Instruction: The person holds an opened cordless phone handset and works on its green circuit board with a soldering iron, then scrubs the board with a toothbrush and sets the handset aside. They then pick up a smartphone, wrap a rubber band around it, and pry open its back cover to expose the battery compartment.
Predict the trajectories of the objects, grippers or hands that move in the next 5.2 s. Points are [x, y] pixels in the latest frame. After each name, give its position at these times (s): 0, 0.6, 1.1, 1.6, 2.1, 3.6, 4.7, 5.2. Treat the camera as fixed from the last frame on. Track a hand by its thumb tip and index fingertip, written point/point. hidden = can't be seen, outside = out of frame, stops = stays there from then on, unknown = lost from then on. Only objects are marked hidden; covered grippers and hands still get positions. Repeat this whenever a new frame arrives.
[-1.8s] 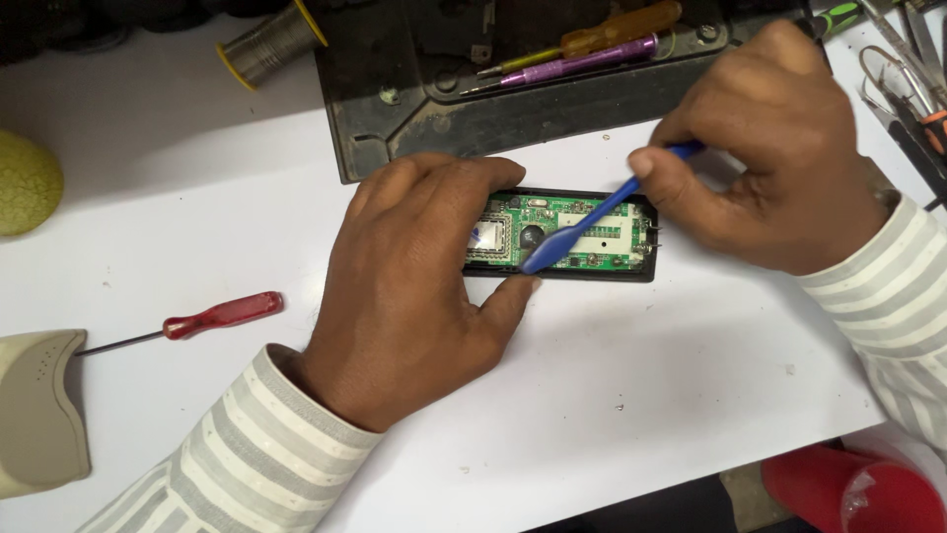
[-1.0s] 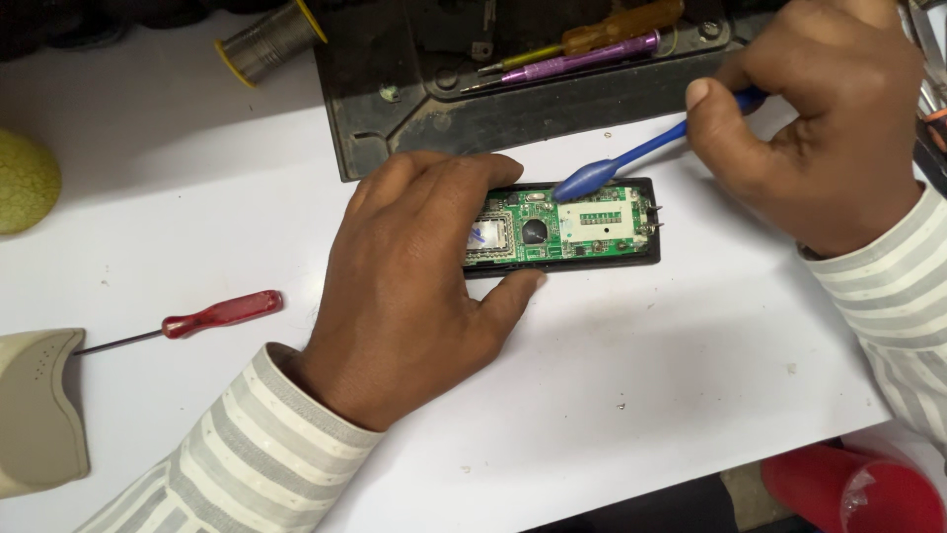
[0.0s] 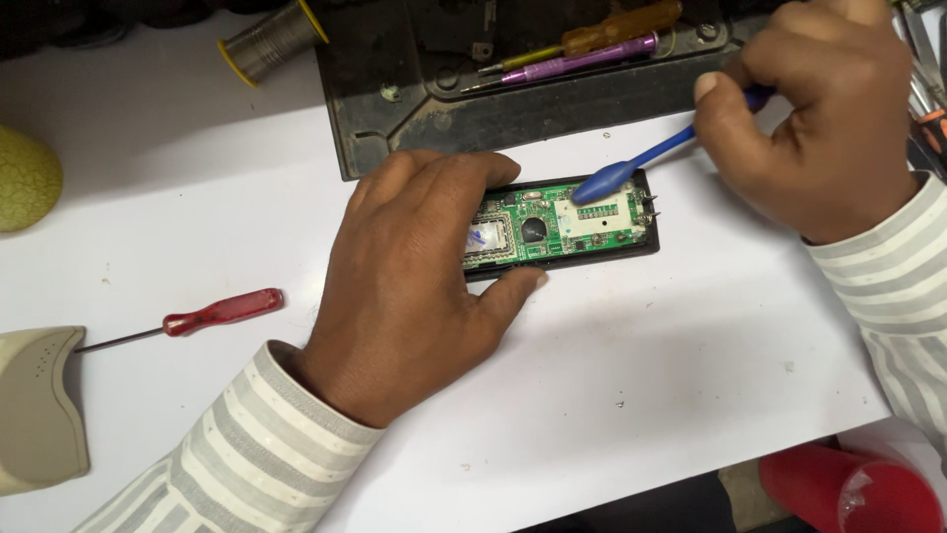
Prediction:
black cordless phone handset with green circuit board: [525, 227] [526, 224] [527, 221] [540, 215] [576, 205] [583, 207] stops
blue toothbrush: [718, 120] [674, 130] [661, 124] [649, 125] [661, 125] [678, 121] [661, 158] [712, 132]
left hand: [533, 283]/[503, 177] [534, 280]/[502, 158] [520, 273]/[484, 151] [525, 279]/[484, 151] [531, 286]/[479, 153] [536, 286]/[489, 163] [535, 295]/[502, 190] [535, 293]/[499, 194]
right hand: [721, 90]/[749, 109] [664, 135]/[682, 120] [647, 148]/[672, 116] [645, 147]/[663, 109] [673, 134]/[687, 105] [695, 128]/[715, 113] [668, 166]/[687, 147] [719, 133]/[740, 109]

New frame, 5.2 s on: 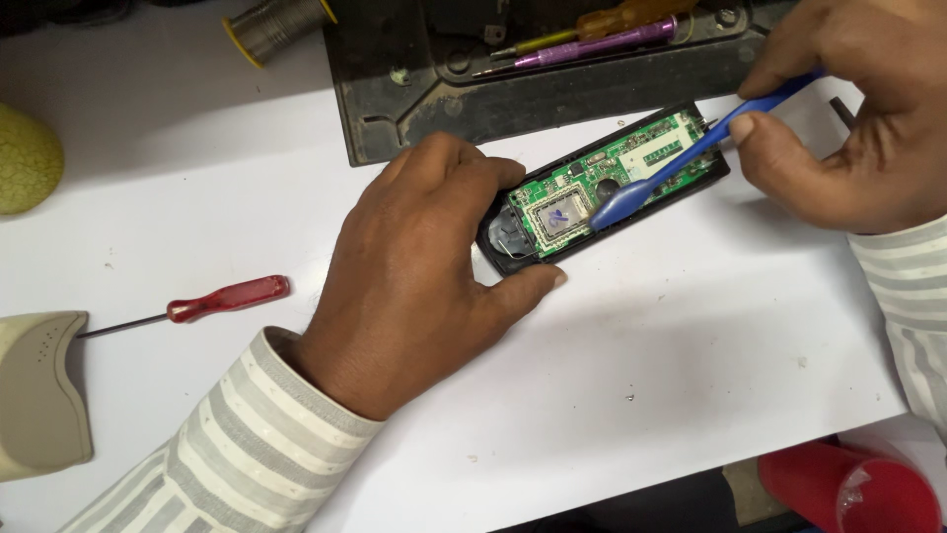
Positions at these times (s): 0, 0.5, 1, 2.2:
blue toothbrush: [732, 120] [672, 149] [721, 123] [707, 128]
right hand: [739, 121]/[762, 96] [672, 168]/[701, 140] [717, 133]/[751, 103] [705, 146]/[742, 114]

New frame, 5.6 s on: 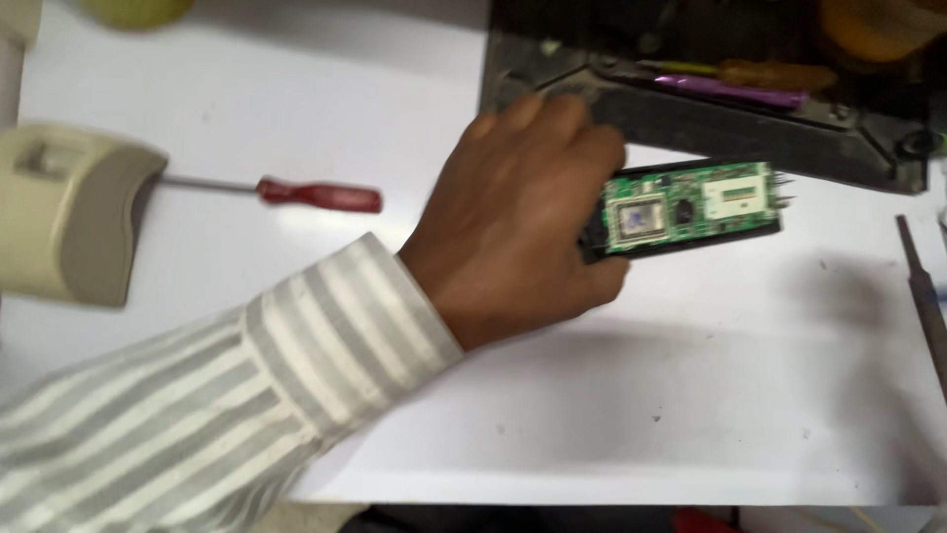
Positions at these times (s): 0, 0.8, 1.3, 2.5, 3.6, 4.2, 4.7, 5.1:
black cordless phone handset with green circuit board: [666, 212] [748, 228] [742, 271] [748, 218] [726, 234] [723, 221] [652, 203] outside
blue toothbrush: hidden [866, 169] [804, 185] hidden [792, 241] stops
yellow-green jar with white lid: [136, 7] [136, 7] [136, 7] [136, 7] [136, 7] [136, 7] [136, 7] [258, 33]
left hand: [601, 252]/[598, 180] [638, 277]/[666, 168] [621, 315]/[655, 197] [679, 233]/[673, 212] [701, 265]/[690, 229] [744, 284]/[752, 238] [646, 251]/[594, 215] [270, 43]/outside
right hand: [895, 169]/[885, 174] [852, 176]/[870, 136] [825, 209]/[849, 158] [802, 235]/[739, 253] [735, 290]/[673, 264] [724, 291]/[682, 288] [752, 267]/[694, 283] [760, 290]/[704, 305]

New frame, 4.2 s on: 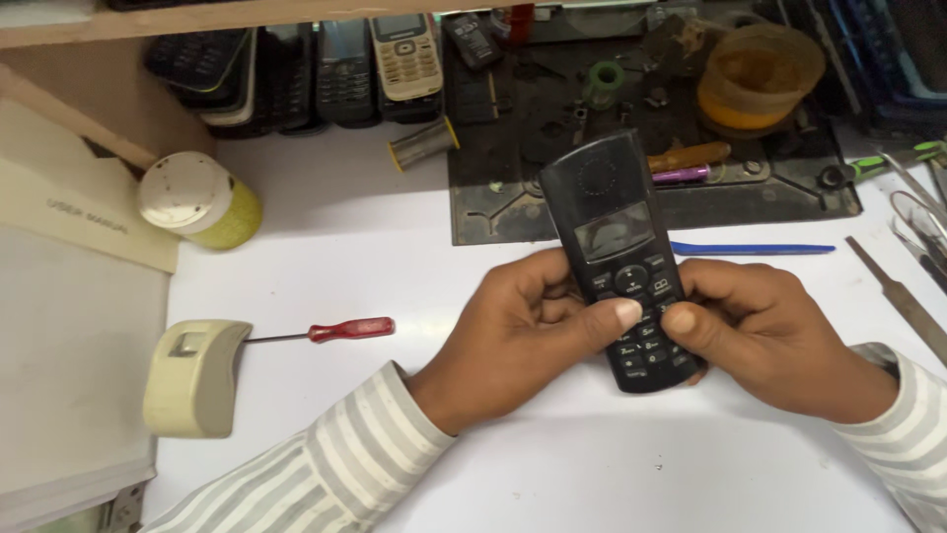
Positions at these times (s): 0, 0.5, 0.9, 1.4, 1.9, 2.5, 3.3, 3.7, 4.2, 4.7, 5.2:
black cordless phone handset with green circuit board: [621, 262] [516, 268] [280, 182] [362, 179] [259, 213] [258, 235] [220, 250] stops
small red-handled screwdriver: [323, 332] [323, 332] [323, 332] [323, 332] [323, 332] [323, 332] [353, 336] [370, 325] [633, 354] [640, 305] [621, 309]
yellow-green jar with white lid: [200, 200] [200, 200] [281, 206] [400, 214] [434, 213] stops
left hand: [623, 305]/[639, 270] [551, 297]/[508, 281] [297, 225]/[236, 195] [393, 206]/[324, 183] [300, 225]/[233, 229] [297, 242]/[233, 247] [301, 381]/[305, 357] [333, 377]/[335, 371] [611, 391]/[630, 369] [684, 311]/[703, 255] [641, 314]/[642, 279]
right hand: [670, 314]/[647, 318] [690, 289]/[658, 312] [699, 306]/[670, 329] [703, 312]/[682, 334] [727, 305]/[693, 327] [722, 311]/[693, 329] [701, 309]/[685, 326] [711, 334]/[692, 345] [731, 402]/[711, 356] [721, 325]/[741, 313] [700, 317]/[715, 291]

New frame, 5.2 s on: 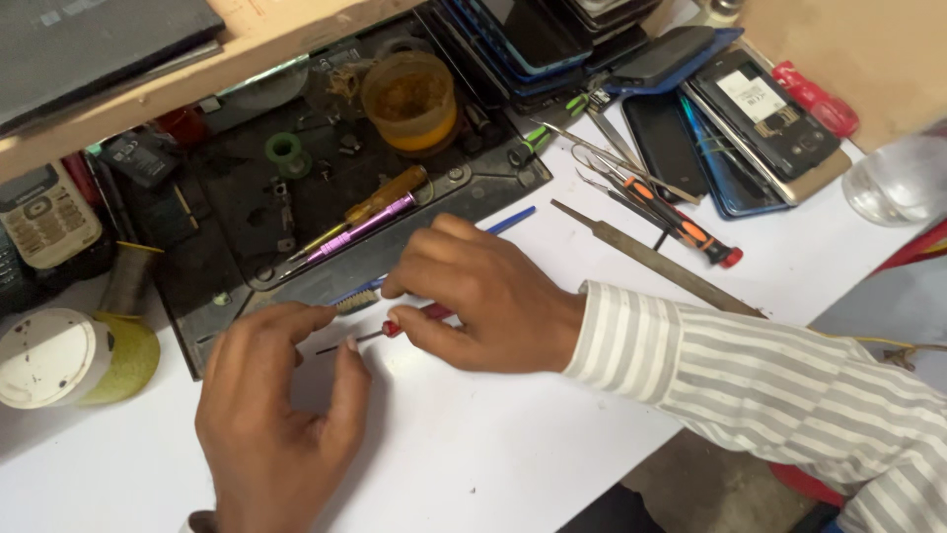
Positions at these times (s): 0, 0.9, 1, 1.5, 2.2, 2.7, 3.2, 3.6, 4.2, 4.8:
blue Vivo smartphone: hidden hidden hidden hidden hidden hidden hidden hidden [502, 48] [405, 251]
left hand: [349, 347]/[325, 319] [323, 366]/[306, 352] [315, 368]/[301, 353] [309, 370]/[302, 359] [289, 369]/[282, 358] [289, 377]/[281, 363] [289, 379]/[280, 369] [277, 381]/[270, 377] [277, 385]/[269, 378] [248, 373]/[266, 340]
right hand: [400, 323]/[401, 296] [407, 275]/[396, 251] [424, 258]/[413, 235] [529, 61]/[541, 31] [509, 57]/[501, 33] [512, 62]/[496, 11] [505, 85]/[508, 45] [501, 68]/[513, 38] [507, 77]/[510, 62] [535, 304]/[503, 283]

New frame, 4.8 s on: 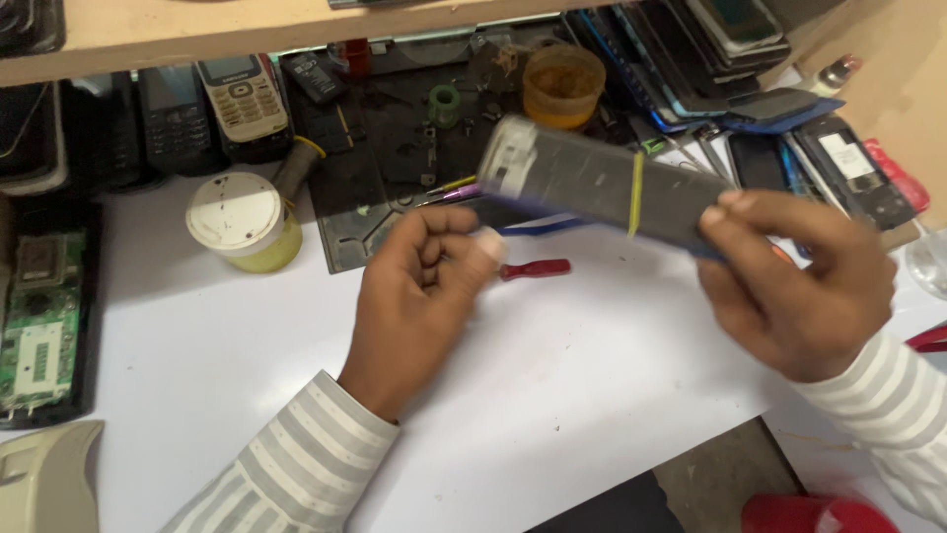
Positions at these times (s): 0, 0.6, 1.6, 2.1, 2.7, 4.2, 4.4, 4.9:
small red-handled screwdriver: [511, 271] hidden hidden [523, 243] [561, 159] [551, 165] stops
blue Vivo smartphone: [614, 190] [556, 254] [452, 232] [439, 211] [442, 233] [443, 244] [443, 234] [454, 253]
yellow rubber band: [636, 194] [562, 242] [456, 237] [453, 231] [453, 254] [457, 267] [459, 265] [468, 271]
left hand: [491, 247]/[481, 234] [467, 277]/[484, 256] [403, 216]/[427, 206] [397, 222]/[418, 207] [404, 227]/[423, 217] [407, 224]/[420, 223] [412, 223]/[420, 221] [431, 236]/[432, 235]
right hand: [715, 255]/[716, 223] [642, 236]/[650, 162] [531, 289]/[500, 258] [524, 256]/[515, 231] [563, 164]/[558, 144] [513, 289]/[526, 272] [521, 283]/[530, 268] [498, 279]/[497, 261]

